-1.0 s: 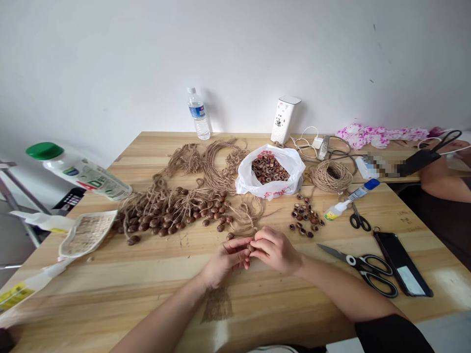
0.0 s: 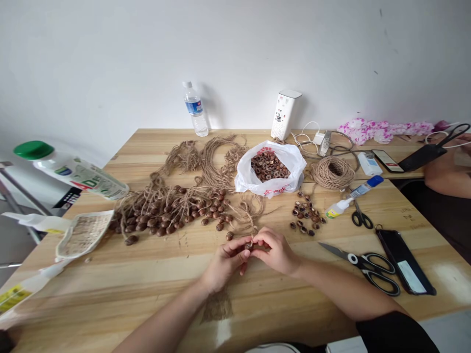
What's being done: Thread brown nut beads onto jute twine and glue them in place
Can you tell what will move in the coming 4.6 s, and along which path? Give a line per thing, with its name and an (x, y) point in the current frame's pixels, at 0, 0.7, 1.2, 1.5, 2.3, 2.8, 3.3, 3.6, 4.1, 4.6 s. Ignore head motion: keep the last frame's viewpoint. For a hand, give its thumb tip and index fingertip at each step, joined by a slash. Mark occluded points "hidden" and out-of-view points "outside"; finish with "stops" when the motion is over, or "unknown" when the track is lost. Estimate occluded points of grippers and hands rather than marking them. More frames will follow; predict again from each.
brown nut bead on jute twine: (248, 246) (248, 247) (248, 247) (248, 247) (247, 246) (243, 243) stops
left hand: (250, 252)/(255, 241) (252, 252)/(254, 243) (251, 253)/(251, 239) (252, 254)/(253, 240) (252, 250)/(253, 239) (242, 242)/(248, 236) (240, 242)/(247, 237) (239, 241)/(246, 239) (237, 234)/(243, 242) (240, 233)/(241, 245)
right hand: (249, 250)/(255, 247) (248, 251)/(255, 252) (252, 249)/(251, 246) (250, 251)/(253, 249) (247, 251)/(254, 250) (257, 242)/(254, 249) (260, 234)/(269, 242) (261, 229)/(265, 235) stops

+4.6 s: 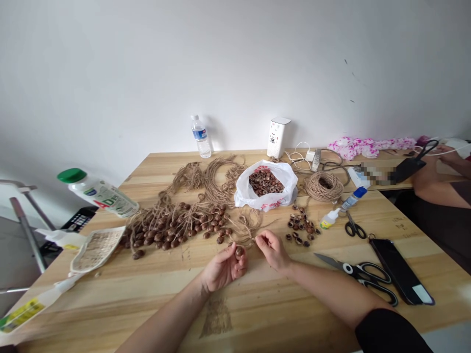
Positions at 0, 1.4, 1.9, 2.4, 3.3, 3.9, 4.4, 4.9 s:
left hand: (237, 243)/(239, 255) (242, 252)/(246, 252) stops
right hand: (257, 236)/(261, 245) (255, 239)/(261, 247) (265, 227)/(270, 236) (260, 230)/(266, 239) (258, 233)/(264, 240) stops

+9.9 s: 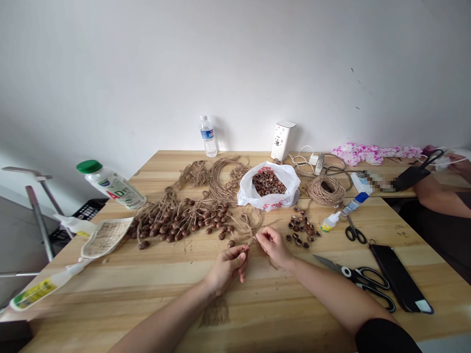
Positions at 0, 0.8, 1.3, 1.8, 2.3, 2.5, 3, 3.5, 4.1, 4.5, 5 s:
brown nut bead on jute twine: (244, 251) (243, 251) (239, 259) (226, 243) (226, 246) (226, 247) stops
left hand: (249, 255)/(250, 251) (245, 250)/(249, 250) (248, 264)/(246, 263) (225, 247)/(225, 236) (235, 254)/(236, 242) (242, 262)/(246, 252) (257, 281)/(256, 293) (257, 276)/(250, 288) (255, 270)/(252, 280) (253, 264)/(261, 254) (256, 268)/(259, 256)
right hand: (257, 234)/(264, 242) (257, 234)/(263, 241) (258, 234)/(264, 241) (257, 235)/(259, 242) (287, 217)/(286, 213) (288, 229)/(285, 227) (306, 228)/(299, 228) (289, 239)/(284, 227) (291, 232)/(285, 226) (269, 258)/(261, 246) (256, 272)/(251, 254)

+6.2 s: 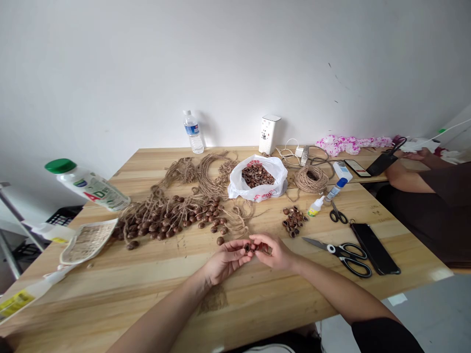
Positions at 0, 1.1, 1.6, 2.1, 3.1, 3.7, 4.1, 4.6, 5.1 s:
brown nut shell piece: (250, 247) (246, 248) (242, 243) stops
small white glue bottle with yellow label: (316, 207) (318, 197) (264, 235) (255, 229) (251, 214) stops
left hand: (245, 252)/(250, 242) (241, 252)/(246, 240) (239, 243)/(246, 238) (238, 240)/(243, 240) stops
right hand: (257, 253)/(249, 238) (310, 204)/(316, 193) (267, 240)/(260, 231) (252, 237)/(249, 225) (245, 210)/(250, 213) (246, 207)/(251, 213) (246, 209)/(251, 214) (245, 211)/(251, 213) (243, 215)/(252, 217)

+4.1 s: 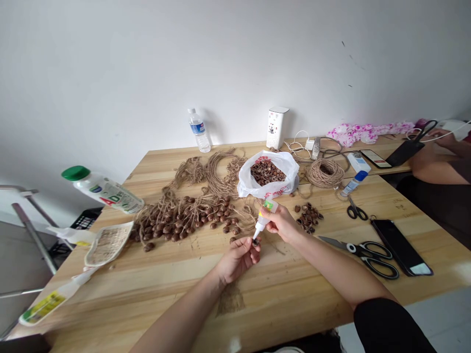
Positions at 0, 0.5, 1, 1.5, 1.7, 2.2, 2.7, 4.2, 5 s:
right hand: (259, 209)/(264, 214) (258, 212)/(265, 213) (256, 216)/(266, 218) (256, 218)/(266, 219) (257, 217)/(266, 217) (256, 220)/(265, 219) (256, 221)/(266, 219) (253, 233)/(266, 227) (253, 232)/(267, 227)

